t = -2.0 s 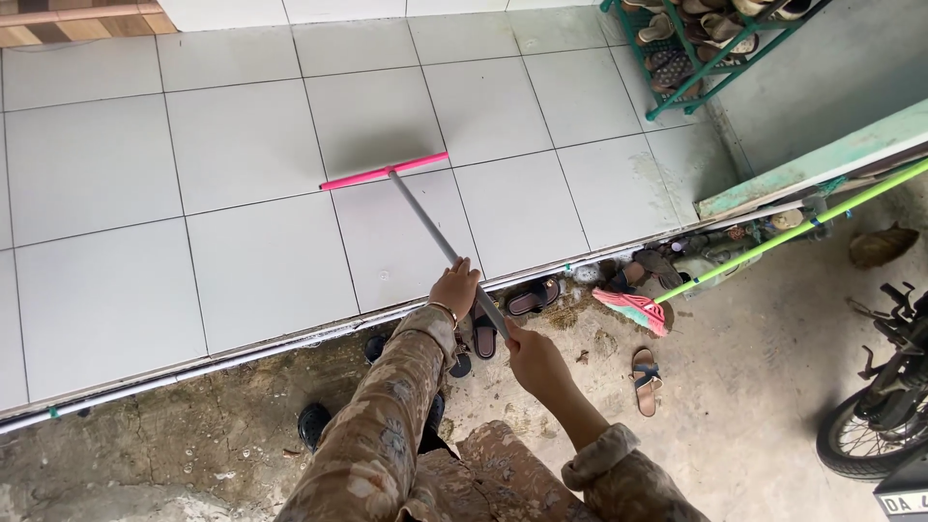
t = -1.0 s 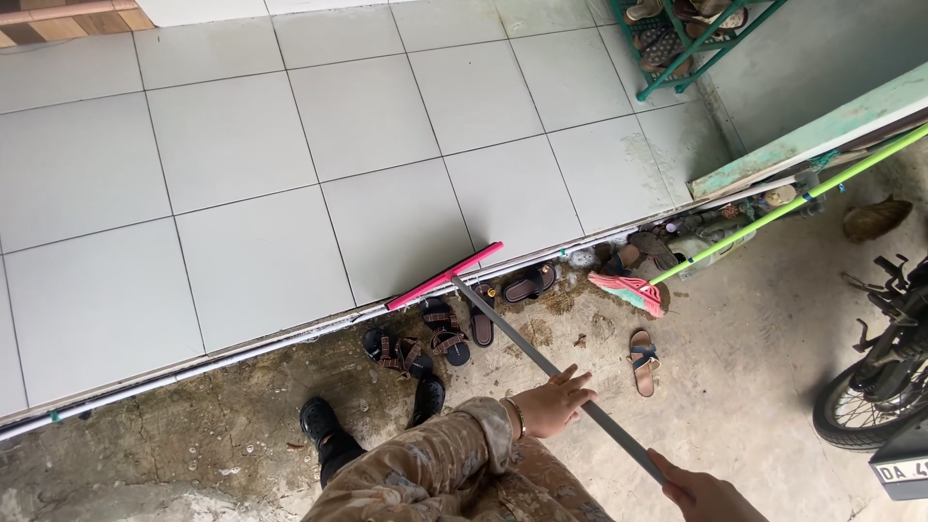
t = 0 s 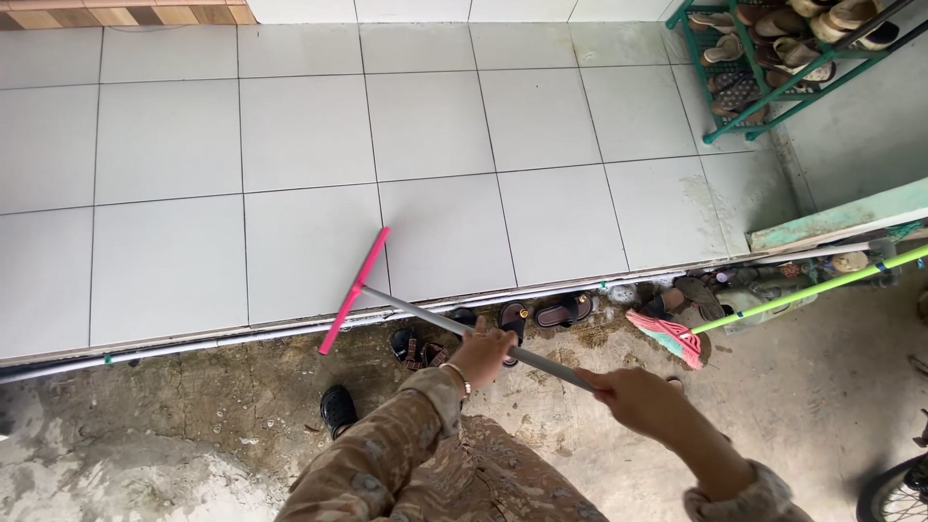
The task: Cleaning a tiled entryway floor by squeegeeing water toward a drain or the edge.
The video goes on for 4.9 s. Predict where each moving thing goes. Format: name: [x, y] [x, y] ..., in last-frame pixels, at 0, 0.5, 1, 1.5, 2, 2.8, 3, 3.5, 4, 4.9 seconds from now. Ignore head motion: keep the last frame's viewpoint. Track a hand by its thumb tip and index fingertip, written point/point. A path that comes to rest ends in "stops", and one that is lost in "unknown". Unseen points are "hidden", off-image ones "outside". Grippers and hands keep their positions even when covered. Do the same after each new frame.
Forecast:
pink floor squeegee with grey handle: [444, 322] [544, 337] [500, 275] [379, 116] [317, 50] [316, 77] [335, 100] [399, 194] [349, 119] [310, 69]
left hand: [497, 359]/[514, 341] [601, 388]/[627, 373] [556, 327]/[571, 317] [411, 190]/[415, 169] [349, 110]/[344, 96] [317, 142]/[344, 124] [334, 172]/[369, 158] [405, 267]/[443, 252] [386, 195]/[397, 187] [328, 134]/[339, 124]
right hand: [595, 393]/[578, 377] [731, 455]/[710, 433] [657, 383]/[643, 369] [434, 237]/[437, 214] [339, 126]/[347, 115] [334, 168]/[348, 147] [366, 209]/[380, 189] [481, 345]/[481, 311] [400, 235]/[412, 214] [324, 162]/[339, 142]

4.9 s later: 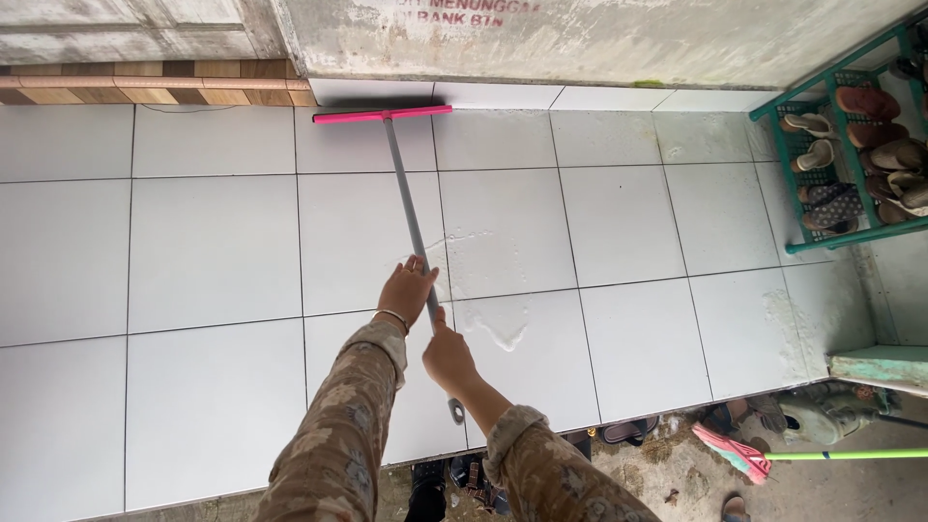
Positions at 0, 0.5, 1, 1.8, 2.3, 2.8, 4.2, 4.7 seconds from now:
pink floor squeegee with grey handle: [410, 218] [473, 347] [527, 402] [511, 392] [639, 516] [633, 446] outside outside
left hand: [424, 285]/[434, 269] [520, 478]/[552, 479] outside [554, 446]/[555, 417] outside [666, 508]/[679, 484] outside outside
right hand: [435, 342]/[446, 310] outside/[562, 506] unknown

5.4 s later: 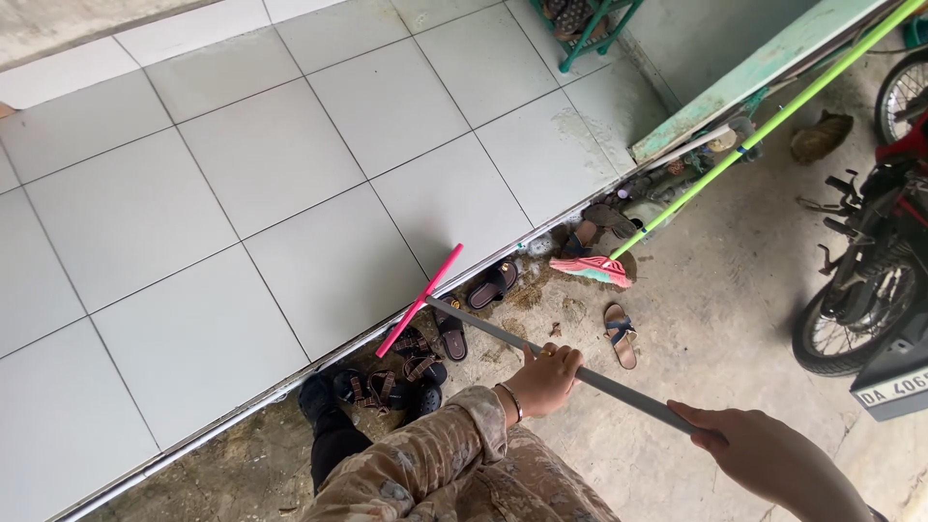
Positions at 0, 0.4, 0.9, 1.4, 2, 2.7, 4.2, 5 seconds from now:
pink floor squeegee with grey handle: [516, 342] [401, 261] [263, 136] [182, 96] [246, 158] [263, 148] [330, 202] [256, 84]
left hand: [577, 381]/[572, 369] [480, 311]/[479, 295] [316, 196]/[324, 188] [227, 155]/[233, 147] [311, 235]/[318, 218] [329, 223]/[341, 209] [390, 275]/[394, 260] [294, 135]/[299, 131]
right hand: [695, 435]/[674, 412] [575, 367]/[562, 340] [353, 237]/[354, 216] [238, 174]/[243, 163] [340, 269]/[344, 242] [372, 264]/[370, 238] [443, 324]/[441, 298] [314, 163]/[319, 150]

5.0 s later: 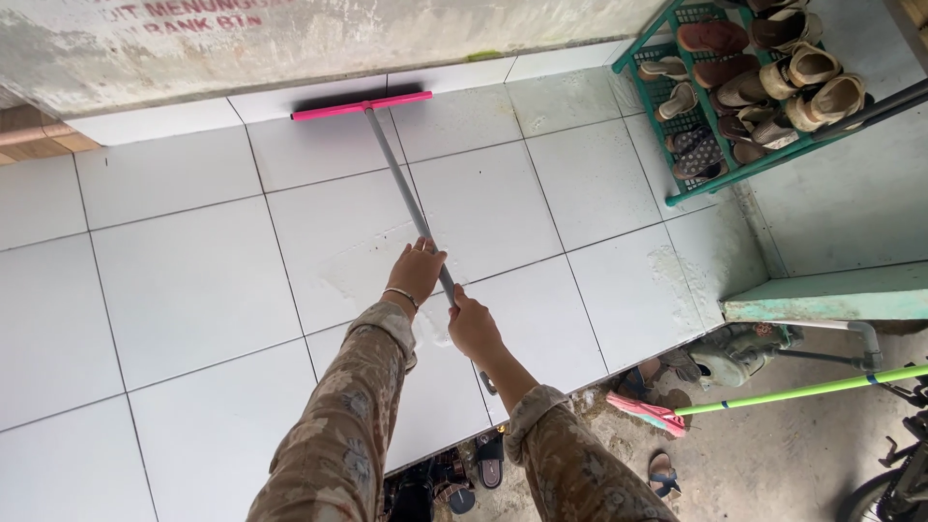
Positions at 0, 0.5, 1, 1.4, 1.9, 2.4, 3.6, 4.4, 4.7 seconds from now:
pink floor squeegee with grey handle: [412, 207] [476, 336] [432, 330] [299, 247] [388, 329] [409, 355] [512, 419] [460, 326] [509, 380]
left hand: [434, 264]/[439, 257] [531, 467]/[532, 444] [497, 432]/[513, 416] [352, 288]/[355, 271] [430, 366]/[441, 355] [445, 390]/[460, 376] [566, 496]/[577, 465] [492, 373]/[493, 347] [541, 454]/[552, 413]

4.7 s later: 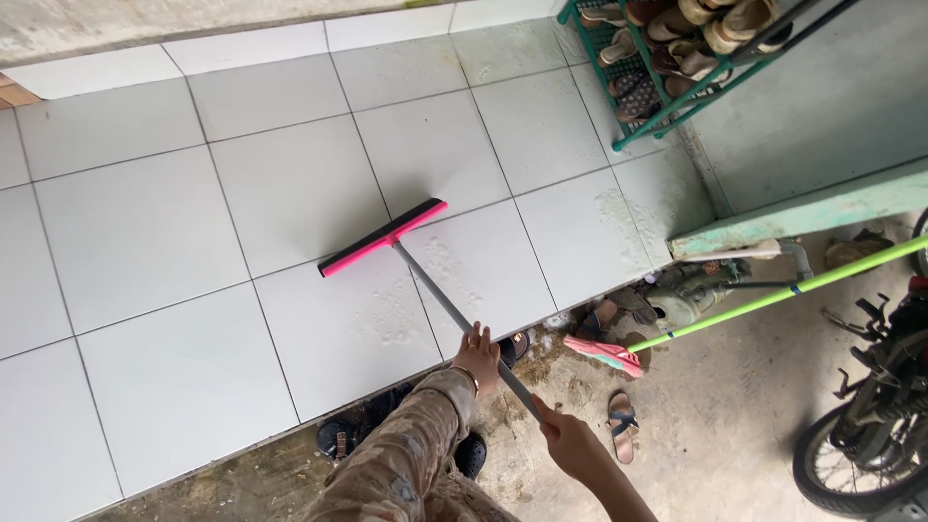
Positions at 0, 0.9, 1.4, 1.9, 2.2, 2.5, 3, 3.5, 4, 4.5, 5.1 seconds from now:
pink floor squeegee with grey handle: [448, 307] [444, 387] [460, 425] [558, 441] [521, 384] [516, 376] [577, 435] [558, 364] [488, 293] [423, 159] [404, 106]
left hand: [483, 375]/[494, 339] [494, 421]/[490, 393] [509, 469]/[514, 430] [620, 505]/[613, 471] [566, 437]/[565, 422] [551, 432]/[552, 405] [616, 507]/[619, 472] [606, 438]/[619, 419] [519, 351]/[525, 337] [450, 215]/[452, 207] [425, 157]/[424, 139]
right hand: [543, 424]/[534, 397] [571, 479]/[552, 449] [599, 517]/[576, 485] outside [642, 512]/[626, 480] [621, 496]/[606, 466] outside [671, 514]/[658, 480] [569, 410]/[563, 381] [476, 248]/[472, 230] [435, 166]/[432, 154]

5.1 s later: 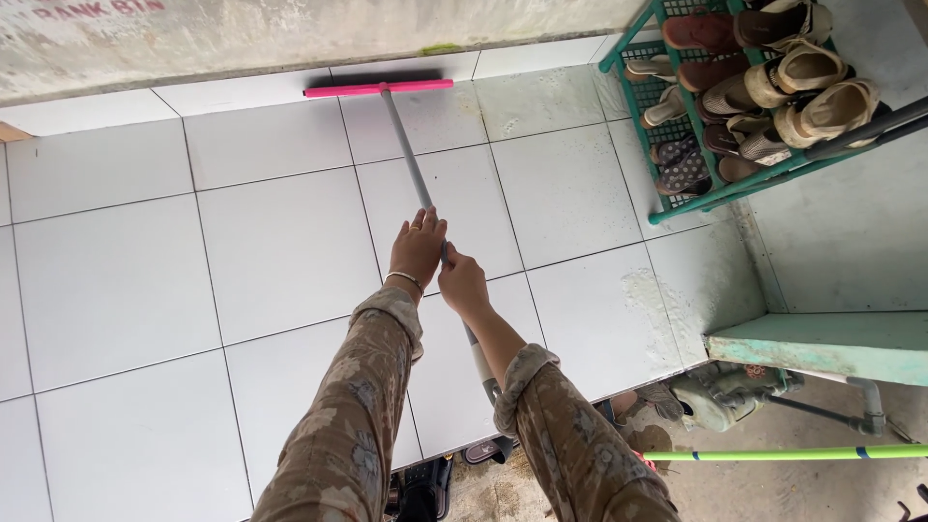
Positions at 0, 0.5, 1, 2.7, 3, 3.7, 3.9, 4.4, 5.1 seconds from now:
pink floor squeegee with grey handle: [420, 188] [439, 247] [479, 321] [510, 368] [512, 336] [500, 183] [505, 190] [563, 307] [517, 189]
left hand: [439, 242]/[441, 221] [463, 321]/[469, 305] [517, 424]/[519, 410] [558, 482]/[561, 459] [560, 448]/[555, 429] [509, 234]/[514, 205] [511, 242]/[517, 215] [608, 387]/[597, 380] [534, 246]/[537, 223]
right hand: [446, 260]/[445, 244] [474, 355]/[475, 329] [534, 467]/[535, 433] unknown

